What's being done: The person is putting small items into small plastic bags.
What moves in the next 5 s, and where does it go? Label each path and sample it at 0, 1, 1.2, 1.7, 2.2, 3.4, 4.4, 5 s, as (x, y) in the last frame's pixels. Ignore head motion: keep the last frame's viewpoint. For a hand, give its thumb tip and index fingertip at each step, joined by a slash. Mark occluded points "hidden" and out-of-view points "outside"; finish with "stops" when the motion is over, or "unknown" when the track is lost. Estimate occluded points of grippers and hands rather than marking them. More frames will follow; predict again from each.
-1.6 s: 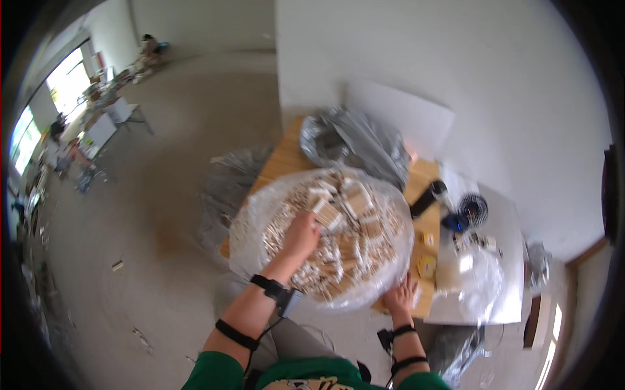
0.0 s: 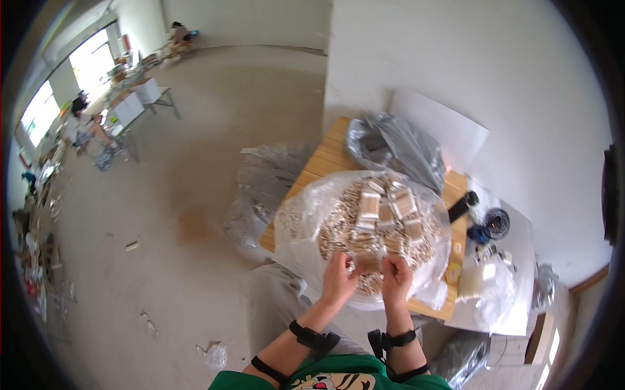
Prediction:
small clear plastic bag: (367, 261) (365, 274) (370, 274) (373, 258) (374, 258) (371, 259) (342, 245) (353, 252)
bunch of cotton swabs: (367, 261) (370, 273) (370, 276) (372, 257) (374, 260) (375, 260) (367, 244) (369, 239)
left hand: (361, 265)/(350, 261) (367, 274)/(363, 275) (367, 274)/(362, 276) (372, 274)/(362, 274) (367, 260)/(363, 253) (356, 246)/(353, 251) (327, 231)/(321, 236) (339, 237)/(333, 242)
right hand: (385, 264)/(386, 262) (372, 277)/(371, 270) (379, 274)/(379, 267) (386, 265)/(386, 259) (389, 259)/(389, 251) (392, 254)/(388, 254) (385, 232)/(380, 235) (398, 260)/(391, 255)

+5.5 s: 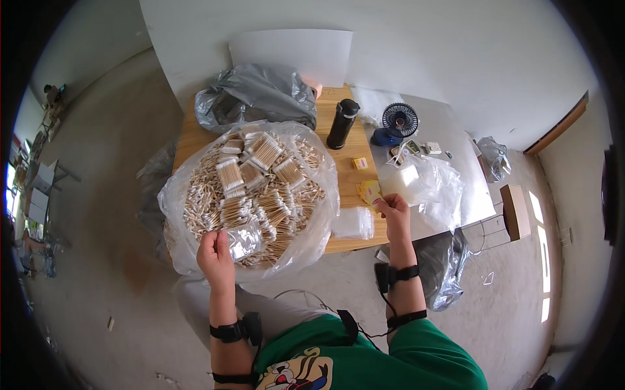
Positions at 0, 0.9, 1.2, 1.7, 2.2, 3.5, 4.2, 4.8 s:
small clear plastic bag: (244, 240) (268, 249) (307, 246) (356, 221) (355, 224) hidden hidden hidden
small clear plastic bag: (229, 175) (229, 175) (229, 175) (229, 175) (229, 175) (282, 223) (262, 243) (266, 240)
yellow paper label: (376, 200) (364, 191) (370, 190) (370, 190) hidden hidden hidden hidden
bunch of cotton swabs: (229, 175) (229, 175) (229, 175) (229, 175) (229, 175) (282, 223) hidden hidden
left hand: (222, 232)/(220, 241) (252, 239)/(248, 245) (289, 236)/(284, 241) (270, 236)/(268, 240) (229, 214)/(224, 214) (263, 240)/(267, 241) (263, 246)/(261, 251) (266, 250)/(260, 255)
right hand: (376, 203)/(380, 199) (365, 191)/(366, 188) (353, 216)/(346, 212) (375, 217)/(381, 211) (345, 222)/(346, 204) (279, 219)/(280, 203) (267, 252)/(260, 240) (268, 246)/(266, 230)

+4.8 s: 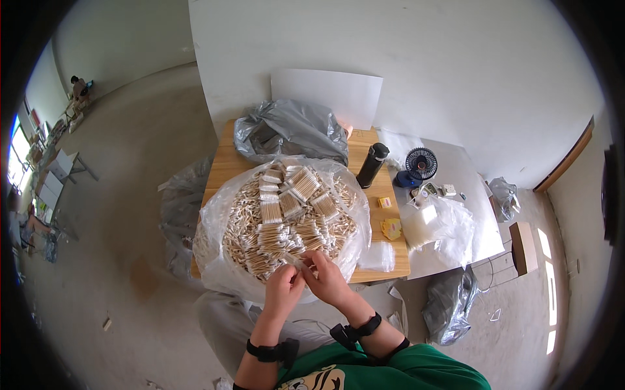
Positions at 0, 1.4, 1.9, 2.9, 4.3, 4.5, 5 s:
small clear plastic bag: (299, 265) (291, 251) (304, 242) (293, 248) (266, 261) (258, 259) (260, 262)
yellow paper label: hidden hidden hidden (293, 248) hidden (276, 243) (318, 226)
bunch of cotton swabs: hidden (292, 254) (305, 246) (297, 247) (284, 237) (309, 224) (309, 224)
left hand: (302, 273)/(295, 277) (283, 248)/(283, 246) (295, 241)/(293, 241) (273, 238)/(275, 248) (245, 254)/(245, 263) (238, 253)/(238, 266) (239, 256)/(243, 267)
right hand: (305, 269)/(305, 255) (295, 243)/(296, 241) (307, 232)/(308, 232) (306, 229)/(306, 230) (285, 250)/(284, 245) (288, 241)/(288, 240) (326, 230)/(323, 228)

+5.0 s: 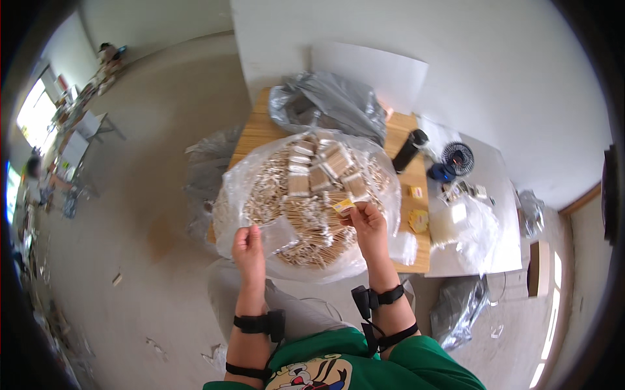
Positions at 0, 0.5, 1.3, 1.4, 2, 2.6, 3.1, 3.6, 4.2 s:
small clear plastic bag: (277, 235) (289, 238) (377, 250) (397, 245) (395, 245) hidden hidden hidden hidden
small clear plastic bag: (299, 183) (299, 183) (299, 183) (299, 183) (299, 183) (299, 183) hidden hidden (298, 164)
yellow paper label: (343, 206) (417, 218) (420, 217) (420, 217) hidden hidden hidden hidden hidden
bunch of cotton swabs: (299, 183) (299, 183) (299, 183) (299, 183) (299, 183) (299, 183) hidden hidden (298, 164)
left hand: (257, 226)/(260, 238) (269, 225)/(272, 235) (351, 249)/(347, 251) (336, 238)/(331, 236) (309, 238)/(306, 214) (268, 217)/(280, 199) (269, 214)/(271, 193) (278, 216)/(279, 196) (282, 212)/(284, 190)
right hand: (351, 210)/(348, 208) (419, 218)/(426, 215) (394, 258)/(401, 246) (413, 251)/(420, 244) (411, 238)/(419, 229) (320, 240)/(312, 207) (290, 206)/(280, 194) (295, 180)/(280, 165) (301, 170)/(314, 152)

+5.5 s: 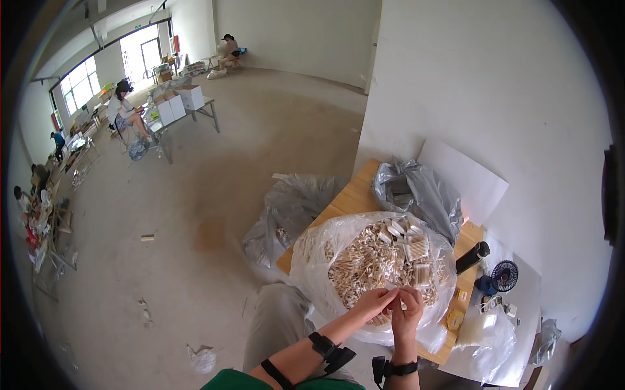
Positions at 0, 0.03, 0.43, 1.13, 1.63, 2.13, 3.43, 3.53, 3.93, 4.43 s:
small clear plastic bag: (393, 296) (390, 298) (382, 303) (386, 302) (390, 303) (393, 301) (390, 287) (386, 285) (384, 293) (378, 298)
yellow paper label: hidden hidden hidden hidden hidden hidden hidden (384, 286) (382, 294) (379, 298)
bunch of cotton swabs: hidden hidden hidden hidden hidden (392, 301) (387, 291) (384, 287) (383, 295) (378, 299)
left hand: (395, 293)/(391, 306) (394, 294)/(391, 307) (381, 296)/(382, 303) (386, 302)/(383, 303) (381, 304)/(376, 303) (387, 306)/(381, 304) (385, 279)/(383, 280) (380, 273)/(378, 275) (369, 272)/(364, 282) (374, 284)/(366, 291)
right hand: (396, 299)/(398, 295) (395, 302)/(397, 297) (388, 306)/(387, 301) (391, 306)/(391, 297) (399, 303)/(403, 294) (402, 301)/(400, 297) (401, 286)/(400, 284) (398, 288)/(396, 284) (397, 293)/(395, 290) (391, 292)/(384, 298)

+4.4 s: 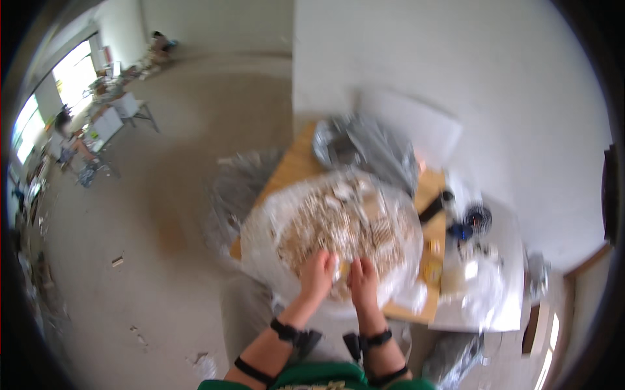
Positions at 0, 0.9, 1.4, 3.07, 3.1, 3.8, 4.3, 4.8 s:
small clear plastic bag: (342, 269) (345, 261) (320, 253) (313, 268) (315, 268) (341, 277) (374, 289) (413, 294)
yellow paper label: (344, 269) (349, 261) (326, 256) (446, 280) (447, 280) (425, 272) (434, 272) (434, 273)
bunch of cotton swabs: (344, 270) (353, 261) (381, 253) (365, 255) stops
left hand: (335, 255)/(328, 264) (327, 247)/(324, 254) (307, 238)/(304, 245) (303, 252)/(308, 261) (304, 252)/(308, 261) (324, 259)/(326, 270) (362, 274)/(361, 282) (370, 280)/(367, 282)
right hand: (356, 259)/(351, 267) (369, 246)/(365, 256) (380, 244)/(385, 243) (445, 282)/(450, 276) (447, 282)/(453, 275) (431, 273)/(429, 267) (435, 273)/(441, 270) (423, 301)/(432, 295)

